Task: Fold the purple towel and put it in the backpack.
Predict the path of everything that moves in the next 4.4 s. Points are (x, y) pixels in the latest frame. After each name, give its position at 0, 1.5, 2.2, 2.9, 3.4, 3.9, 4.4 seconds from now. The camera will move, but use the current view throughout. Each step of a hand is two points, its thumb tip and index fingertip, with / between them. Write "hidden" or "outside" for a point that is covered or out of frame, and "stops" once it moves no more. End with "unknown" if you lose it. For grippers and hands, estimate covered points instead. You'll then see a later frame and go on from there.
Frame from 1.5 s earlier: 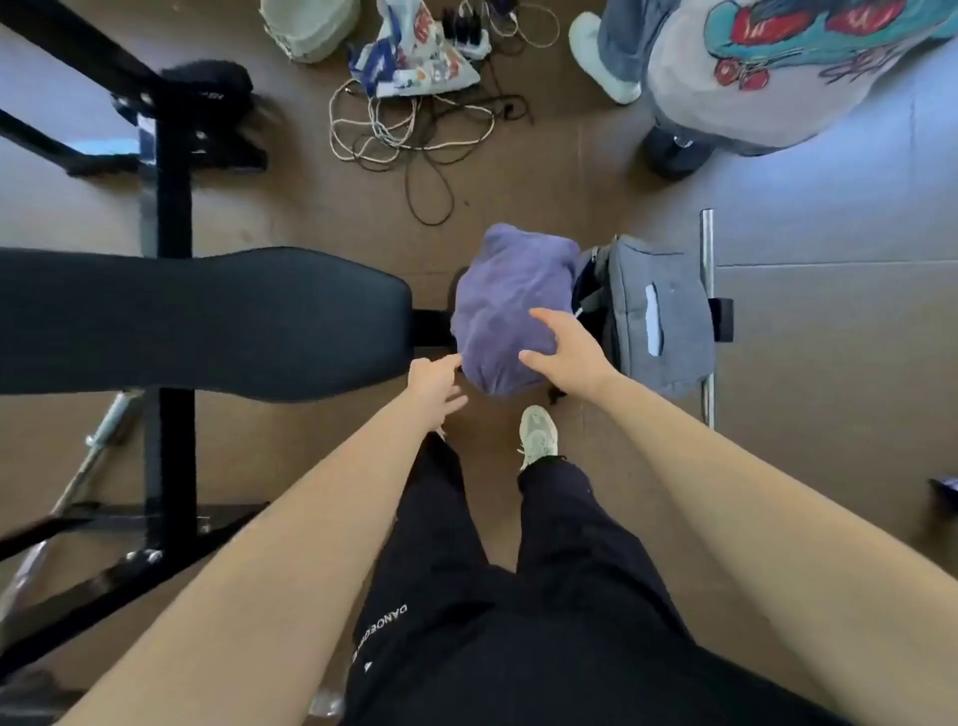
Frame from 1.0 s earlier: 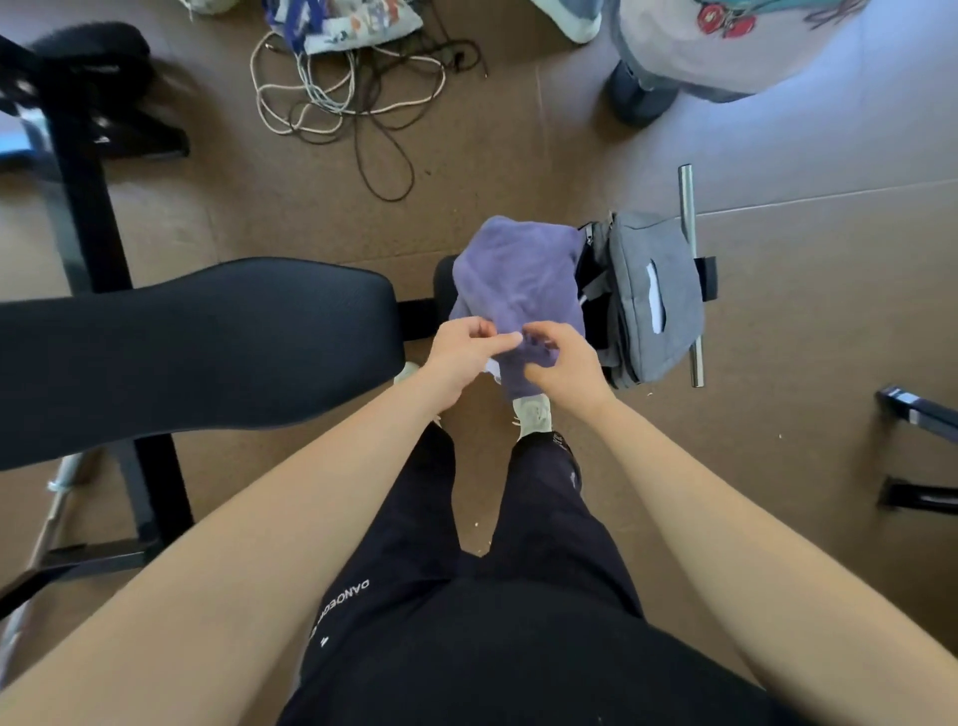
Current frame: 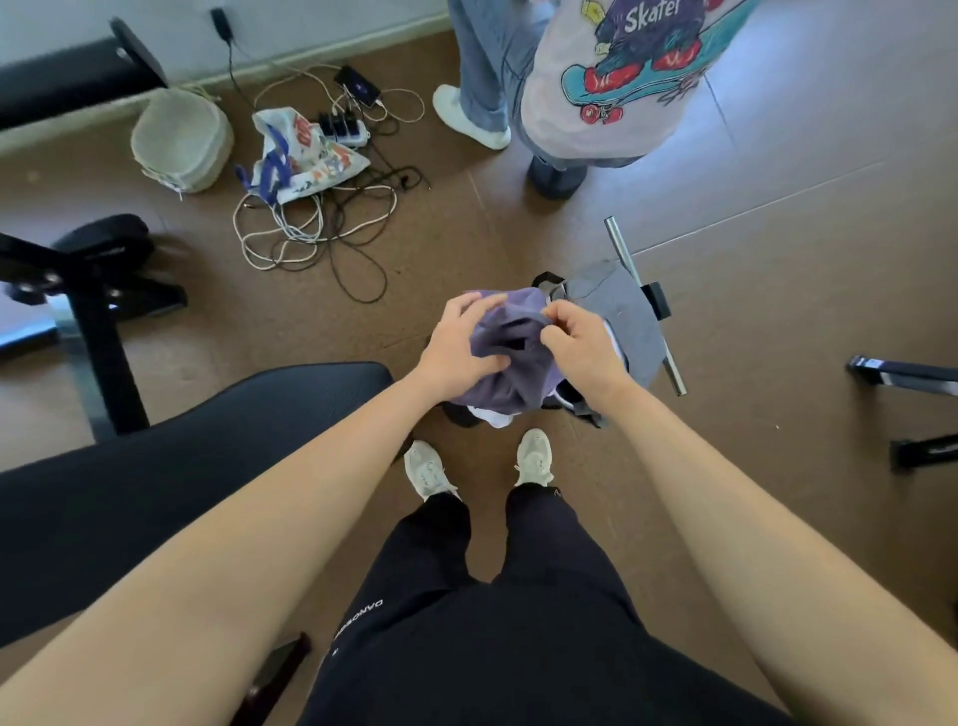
purple towel: (516, 352) (676, 408) (577, 340) (554, 356) (547, 401) (418, 474) (285, 489)
gray backpack: (617, 322) (631, 360) (610, 429) stops
left hand: (499, 358)/(500, 309) (666, 380)/(664, 361) (544, 390)/(543, 398) (505, 378)/(493, 387) (515, 383)/(527, 387) (401, 494)/(378, 496) (189, 576)/(181, 569)
right hand: (548, 336)/(543, 343) (710, 378)/(666, 388) (624, 311)/(615, 294) (617, 319)/(608, 307) (609, 376)/(609, 344) (430, 428)/(430, 428) (386, 410)/(380, 413)

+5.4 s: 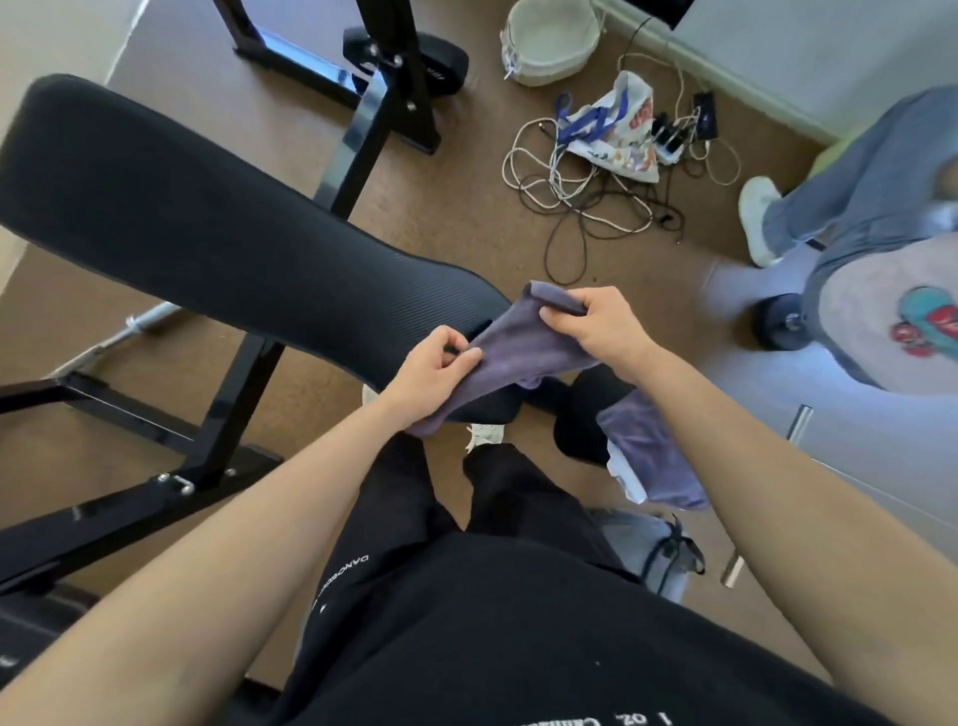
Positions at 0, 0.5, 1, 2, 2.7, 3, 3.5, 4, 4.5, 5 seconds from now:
purple towel: (513, 349) (429, 329) (343, 309) (328, 281) (348, 302) (344, 304) (354, 308) (355, 304) (353, 297) (330, 287)
left hand: (477, 351)/(468, 360) (390, 381)/(382, 389) (239, 315)/(236, 318) (397, 387)/(399, 388) (464, 385)/(455, 397) (457, 387)/(451, 400) (472, 403)/(462, 404) (450, 424)/(450, 427) (409, 425)/(410, 401) (339, 373)/(345, 374)
right hand: (545, 310)/(556, 326) (432, 238)/(453, 255) (332, 175)/(330, 193) (489, 314)/(496, 308) (500, 310)/(515, 309) (504, 311)/(508, 313) (508, 327)/(515, 327) (523, 346)/(527, 331) (510, 324)/(508, 305) (417, 252)/(416, 248)

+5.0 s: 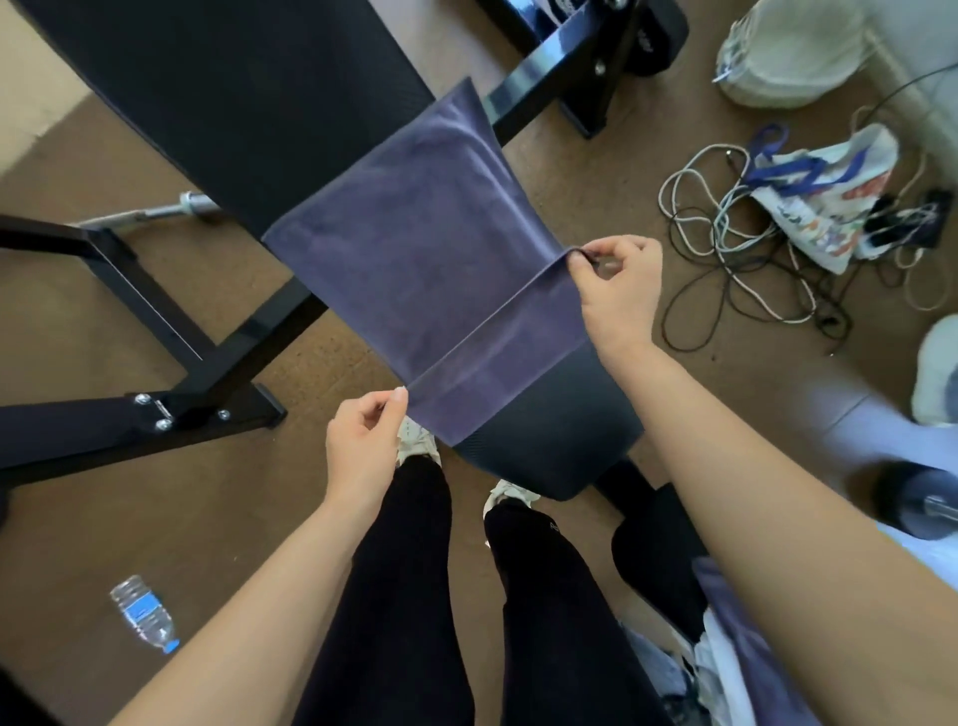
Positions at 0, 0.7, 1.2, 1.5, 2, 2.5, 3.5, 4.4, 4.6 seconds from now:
purple towel: (434, 262) (421, 239) (411, 241) (422, 248) (432, 250) (496, 343) (486, 309) (491, 323) (490, 318)
left hand: (398, 387)/(406, 392) (267, 243)/(286, 249) (251, 277)/(278, 282) (402, 364)/(380, 366) (426, 398)/(418, 398) (436, 453)/(435, 449) (378, 311)/(376, 306) (433, 326)/(403, 314) (429, 288)/(415, 281)
right hand: (576, 260)/(579, 255) (500, 101)/(497, 104) (514, 122)/(527, 125) (556, 271)/(587, 275) (564, 281)/(569, 291) (628, 380)/(656, 369) (578, 253)/(594, 232) (564, 377)/(577, 378) (569, 387)/(578, 387)

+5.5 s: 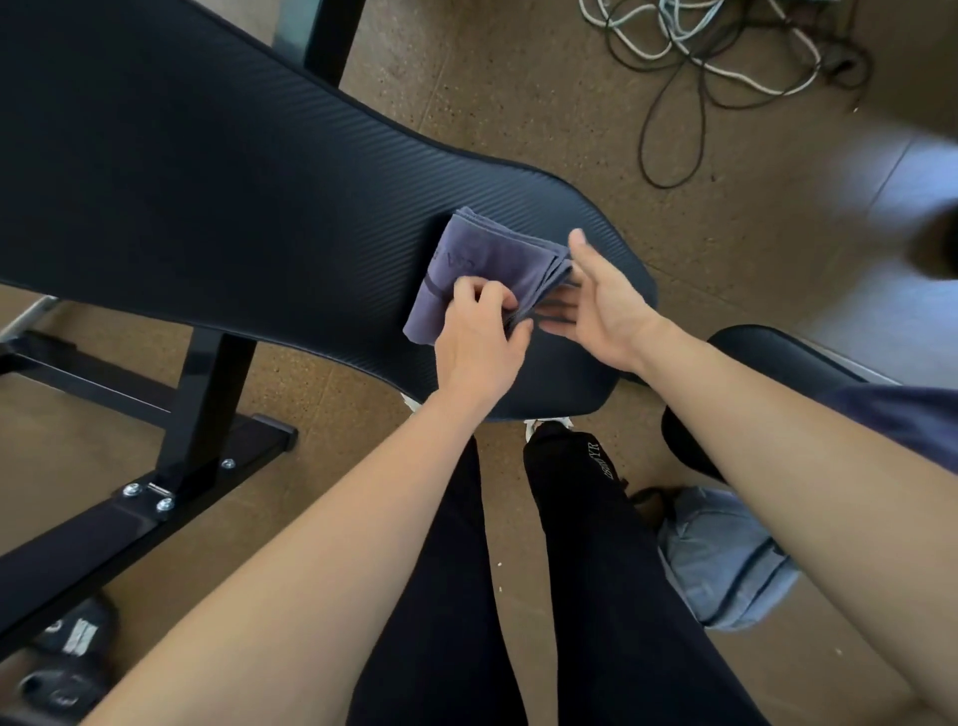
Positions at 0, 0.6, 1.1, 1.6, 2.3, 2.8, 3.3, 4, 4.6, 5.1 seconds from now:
purple towel: (486, 266) (484, 289) (508, 286) (511, 291) (551, 309) (604, 367) (561, 317) (549, 327) (563, 330) (581, 337)
left hand: (527, 321)/(510, 306) (472, 337)/(419, 286) (460, 303)/(476, 304) (486, 312)/(467, 277) (543, 335)/(562, 304) (607, 406)/(627, 334) (564, 353)/(577, 286) (537, 369)/(586, 306) (547, 365)/(591, 286) (562, 364)/(559, 313)
right hand: (566, 239)/(526, 273) (509, 261)/(508, 261) (517, 268)/(517, 259) (520, 291)/(542, 263) (557, 337)/(554, 312) (612, 392)/(607, 378) (560, 349)/(564, 326) (520, 369)/(561, 331) (552, 373)/(592, 339) (570, 369)/(612, 340)

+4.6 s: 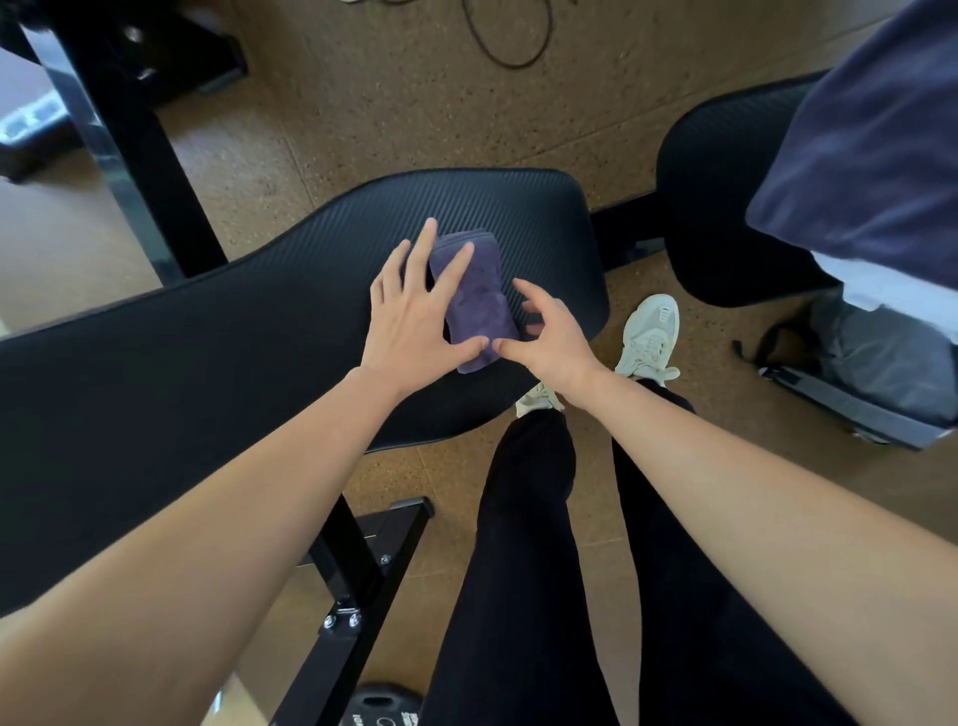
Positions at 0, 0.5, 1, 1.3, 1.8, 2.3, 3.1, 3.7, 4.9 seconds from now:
purple towel: (474, 299) (508, 286) (559, 327) (744, 409) outside outside (941, 486) outside outside
gray backpack: (876, 367) (876, 367) (876, 367) (876, 367) (876, 367) (876, 367) (915, 333) outside outside
left hand: (485, 340)/(461, 245) (507, 323)/(475, 281) (572, 334)/(552, 323) (771, 428)/(733, 401) outside outside outside outside outside
right hand: (493, 343)/(516, 280) (520, 321)/(542, 261) (571, 366)/(585, 320) (768, 411)/(737, 396) outside outside (956, 485)/(942, 479) outside outside

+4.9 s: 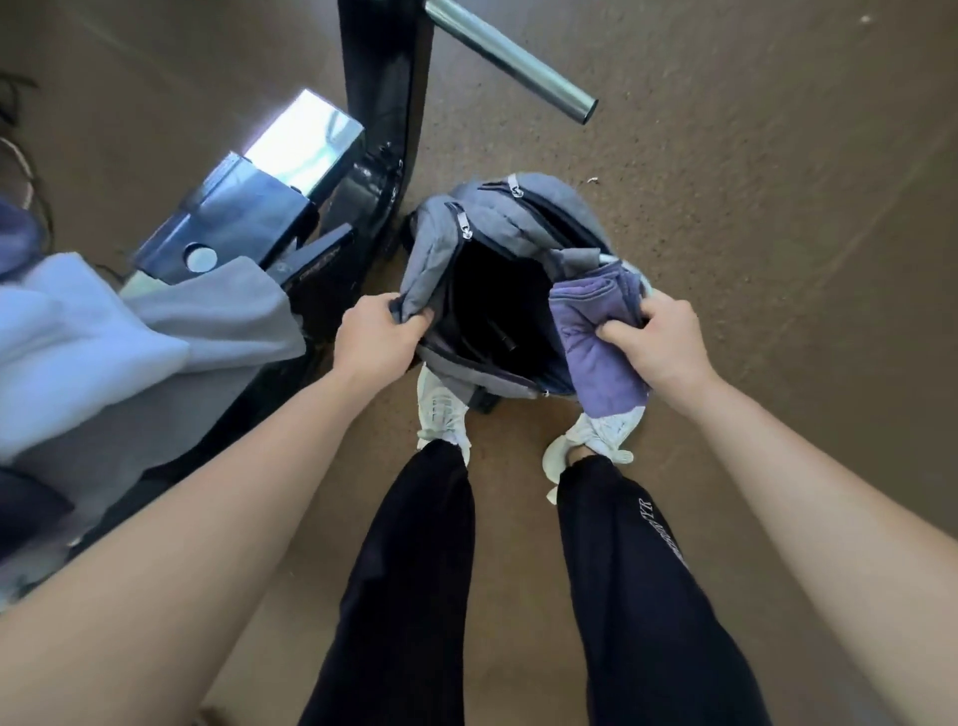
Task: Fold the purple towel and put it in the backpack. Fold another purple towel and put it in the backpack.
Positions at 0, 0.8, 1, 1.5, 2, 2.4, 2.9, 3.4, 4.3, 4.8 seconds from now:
purple towel: (599, 337) (483, 264) (462, 260) hidden hidden hidden hidden hidden hidden hidden
gray backpack: (509, 292) (476, 246) (475, 234) (467, 221) (467, 216) (475, 217) (473, 219) (453, 213) (418, 137) (244, 207)
left hand: (426, 308)/(411, 335) (370, 283)/(355, 235) (346, 281)/(370, 217) (367, 231)/(435, 146) (375, 251)/(436, 151) (397, 250)/(454, 142) (409, 255)/(437, 155) (382, 248)/(361, 230) (415, 249)/(388, 214) outside
right hand: (602, 326)/(622, 341) (478, 250)/(498, 233) (456, 246)/(474, 231) (465, 263)/(475, 244) (459, 242)/(471, 228) (458, 277)/(469, 248) (455, 274)/(453, 236) (566, 197)/(547, 129) (486, 160)/(484, 60) (141, 443)/(137, 409)

